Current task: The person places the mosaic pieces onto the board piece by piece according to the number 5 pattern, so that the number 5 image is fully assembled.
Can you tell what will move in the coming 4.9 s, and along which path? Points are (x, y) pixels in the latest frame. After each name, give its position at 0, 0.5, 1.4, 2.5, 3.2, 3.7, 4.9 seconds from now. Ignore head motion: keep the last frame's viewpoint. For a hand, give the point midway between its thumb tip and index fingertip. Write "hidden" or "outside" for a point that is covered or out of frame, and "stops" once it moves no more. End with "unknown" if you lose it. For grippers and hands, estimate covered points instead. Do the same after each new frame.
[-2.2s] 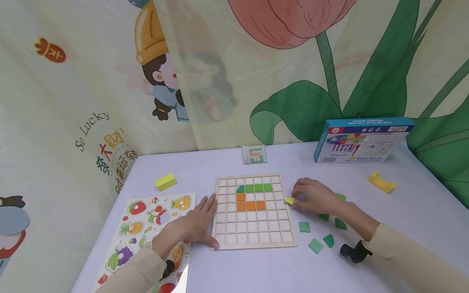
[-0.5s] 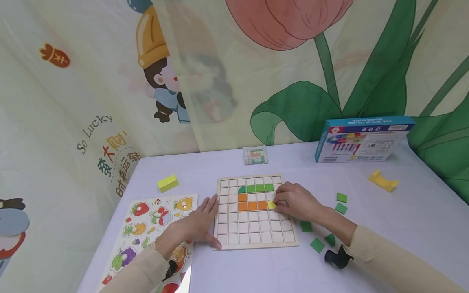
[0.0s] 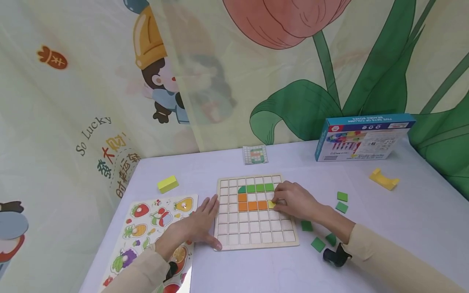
light green square tile: (342, 196) (340, 194) (336, 191) (243, 226) stops
green square tile: (326, 214) (326, 214) (326, 214) (326, 214) (326, 214) hidden (310, 206)
right hand: (273, 208) (314, 194) (335, 195) (244, 228) (248, 227) (295, 212) (308, 210)

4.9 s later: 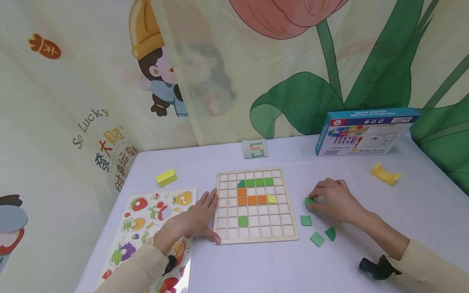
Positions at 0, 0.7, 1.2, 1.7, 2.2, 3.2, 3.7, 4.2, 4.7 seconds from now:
green square tile: (310, 202) (274, 208) stops
green square tile: (342, 202) (342, 202) (342, 202) (341, 201) (341, 199) (275, 217) stops
right hand: (308, 205) (272, 211) (273, 211) (321, 199) (339, 203) (273, 219) (274, 222) (274, 221) (319, 210)

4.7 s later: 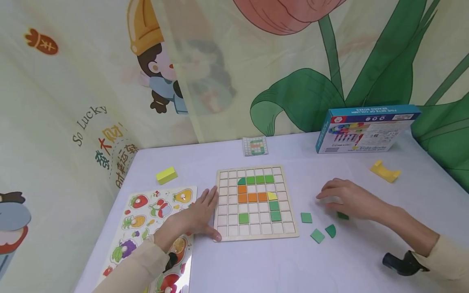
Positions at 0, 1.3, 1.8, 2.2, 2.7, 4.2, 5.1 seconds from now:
green quarter-circle tile: (342, 216) (325, 211) (277, 224) (277, 228) stops
green square tile: (306, 217) (306, 217) (306, 217) (306, 217) (306, 217) (274, 221) (266, 228)
right hand: (320, 207) (322, 214) (275, 228) (275, 229) (287, 215) (272, 226) (268, 232)

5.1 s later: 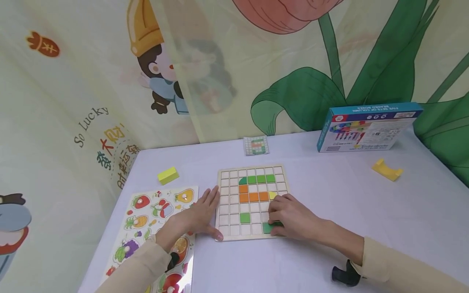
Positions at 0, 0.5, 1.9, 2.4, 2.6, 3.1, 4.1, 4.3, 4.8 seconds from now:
green square tile: (320, 237) (320, 237) (268, 224) (257, 228) stops
green quarter-circle tile: (334, 230) (334, 230) (334, 230) (334, 230) (334, 230) (334, 230) (334, 228) (332, 225) (275, 218)
right hand: (270, 231) (305, 224) (268, 229) (256, 233) (257, 233) (266, 230) (329, 233) (328, 231) (273, 223)

